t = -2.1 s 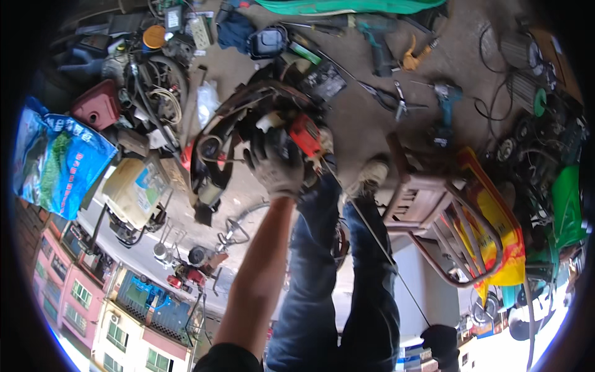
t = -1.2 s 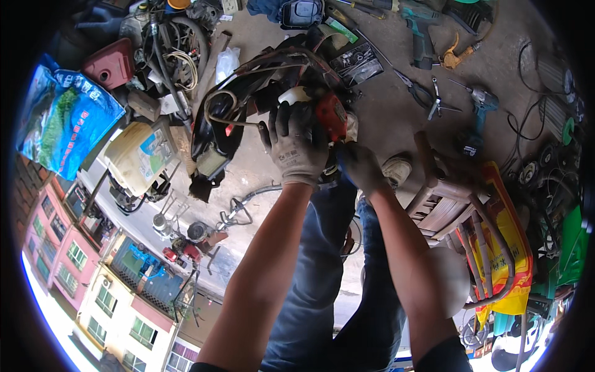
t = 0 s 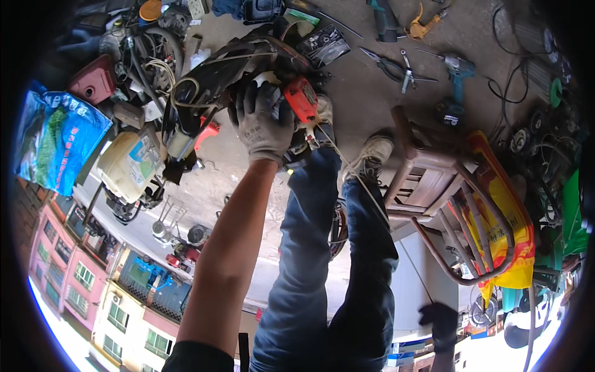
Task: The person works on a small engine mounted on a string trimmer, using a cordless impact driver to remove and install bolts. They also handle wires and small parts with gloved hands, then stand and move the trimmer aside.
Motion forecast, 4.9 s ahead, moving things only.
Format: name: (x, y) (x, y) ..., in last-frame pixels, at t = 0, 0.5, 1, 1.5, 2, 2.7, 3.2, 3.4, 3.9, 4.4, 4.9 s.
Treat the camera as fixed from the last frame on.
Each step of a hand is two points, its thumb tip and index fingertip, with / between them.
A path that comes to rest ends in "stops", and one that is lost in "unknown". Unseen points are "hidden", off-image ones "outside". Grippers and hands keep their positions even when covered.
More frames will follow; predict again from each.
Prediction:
backpack trimmer engine with red cover: (274, 104) (269, 110) (282, 106) (283, 106) (284, 105) (280, 115) (241, 122) (235, 118) stops
small wooden chair: (432, 191) (432, 191) (432, 191) (430, 196) (424, 222) (410, 197) stops
black air filter housing: hidden hidden hidden (312, 153) (312, 153) (289, 142) (274, 135) (266, 129) (261, 131) stops
left hand: (289, 107)/(269, 87) (276, 106)/(256, 92) (273, 102)/(253, 90) (274, 99)/(256, 86) (276, 94)/(256, 82) (290, 140)/(278, 117) (229, 130)/(221, 121) (221, 125)/(211, 119) (219, 119)/(209, 116) (221, 121)/(212, 115) (225, 123)/(218, 120)
right hand: (416, 309)/(415, 312) (397, 295)/(397, 295) (337, 154)/(342, 134) (397, 140)/(408, 129) (396, 153)/(407, 141) (324, 103)/(315, 95) (261, 86)/(254, 86) (248, 77)/(251, 79) (437, 44)/(444, 40) (421, 58)/(423, 51) outside/(302, 5)

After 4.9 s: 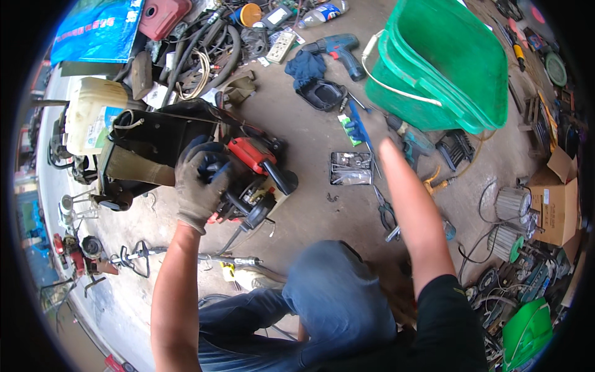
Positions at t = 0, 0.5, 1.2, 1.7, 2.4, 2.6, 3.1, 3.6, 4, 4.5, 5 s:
teal cordless impact driver: (446, 231) (446, 231) (446, 231) (446, 231) (446, 231) (431, 241) (444, 230) (399, 233) (355, 250) (354, 247) (339, 261)
black holder with socket bits: hidden (323, 99) (331, 93) (380, 204) (366, 201) stops
metal socket bit: hidden hidden hidden hidden (382, 233) (349, 231) (294, 247) (295, 237) (291, 243) (291, 252) (296, 232)
left hand: (227, 170)/(221, 162) (226, 176)/(220, 164) (228, 171)/(222, 158) (370, 213)/(379, 194) (368, 236)/(377, 227) (339, 235)/(347, 231) (273, 243)/(282, 229) (291, 255)/(303, 231) (282, 259)/(294, 237) (286, 259)/(301, 242) (287, 230)/(296, 216)
right hand: (350, 108)/(350, 121) (328, 105)/(332, 106) (344, 99)/(344, 89) (401, 212)/(395, 198) (392, 237)/(389, 238) (424, 219)/(426, 222) (428, 238)/(432, 237) (387, 254)/(388, 231) (345, 271)/(343, 247) (347, 268)/(341, 249) (338, 269)/(330, 243)

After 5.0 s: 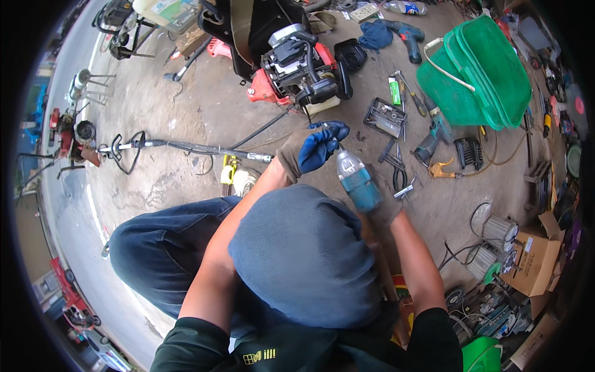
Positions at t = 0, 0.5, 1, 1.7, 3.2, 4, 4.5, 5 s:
teal cordless impact driver: (358, 184) (340, 154) (325, 153) (331, 152) (355, 201) (342, 156) (337, 158) (330, 160)
metal socket bit: (333, 138) (323, 113) (311, 108) (314, 105) (356, 168) (321, 104) (313, 106) (315, 109)
left hand: (330, 127)/(342, 122) (323, 107)/(335, 111) (313, 101)/(325, 105) (311, 100)/(330, 104) (351, 173)/(356, 174) (328, 115)/(330, 110) (320, 110)/(323, 107) (318, 105)/(326, 106)
right hand: (352, 195)/(356, 165) (331, 163)/(336, 141) (327, 157)/(331, 133) (329, 157)/(335, 136) (374, 203)/(375, 191) (334, 161)/(341, 137) (324, 163)/(333, 140) (320, 165)/(329, 140)

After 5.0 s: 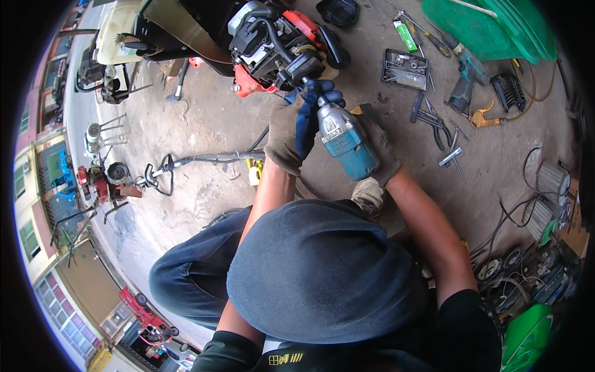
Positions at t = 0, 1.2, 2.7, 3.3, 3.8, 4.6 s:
teal cordless impact driver: (348, 142) (370, 154) (438, 176) hidden hidden hidden
metal socket bit: (311, 88) (329, 96) (434, 140) hidden hidden hidden
left hand: (310, 85)/(322, 82) (316, 99)/(328, 87) (308, 122)/(309, 117) (277, 87)/(279, 77) (292, 70)/(272, 34) (305, 69)/(272, 32)
right hand: (340, 148)/(341, 118) (376, 153)/(370, 119) (448, 184)/(450, 161) (317, 94)/(351, 20) (303, 85)/(332, 23) (307, 86)/(340, 28)

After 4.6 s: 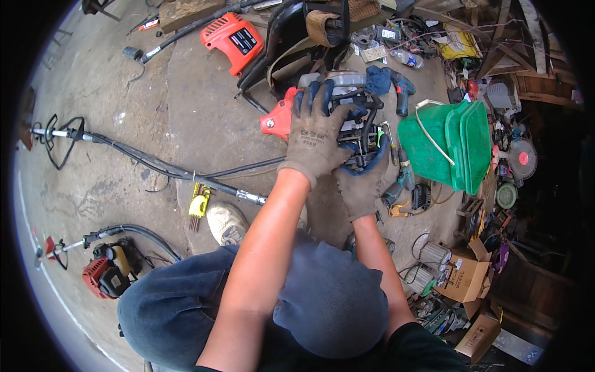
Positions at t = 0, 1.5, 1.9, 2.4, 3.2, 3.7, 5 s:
backpack trimmer engine with red cover: (335, 116) (328, 108) stops
black air filter housing: (363, 156) (343, 212) (355, 216) stops
small metal carburetor: hidden (354, 144) (354, 144) (354, 145) (350, 151) (350, 168) (334, 167)
left hand: (344, 149)/(350, 105) (311, 140)/(318, 106) (321, 155)/(325, 149) (332, 158)/(326, 138) (338, 158)/(332, 148) (337, 171)/(334, 168) (235, 192)/(231, 182)
right hand: (334, 160)/(385, 138) (333, 212)/(356, 189) (364, 185)/(371, 173) (363, 150)/(363, 130) (364, 139)/(359, 135) (365, 162)/(358, 152) (343, 164)/(340, 149)

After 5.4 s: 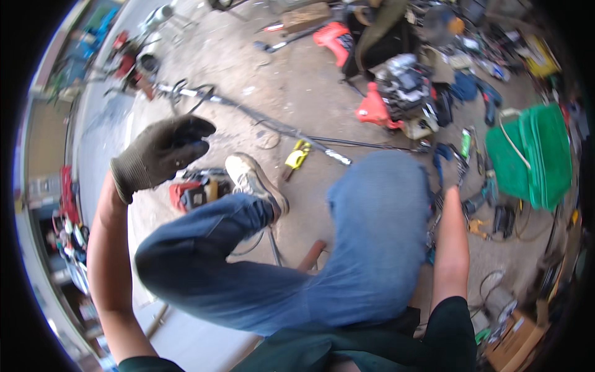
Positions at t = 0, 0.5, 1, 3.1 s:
left hand: (201, 150)/(208, 134) (268, 180)/(269, 164) (226, 131)/(232, 134) (102, 212)/(103, 213)
right hand: (438, 155)/(437, 146) (490, 138)/(490, 130) outside (65, 173)/(69, 186)

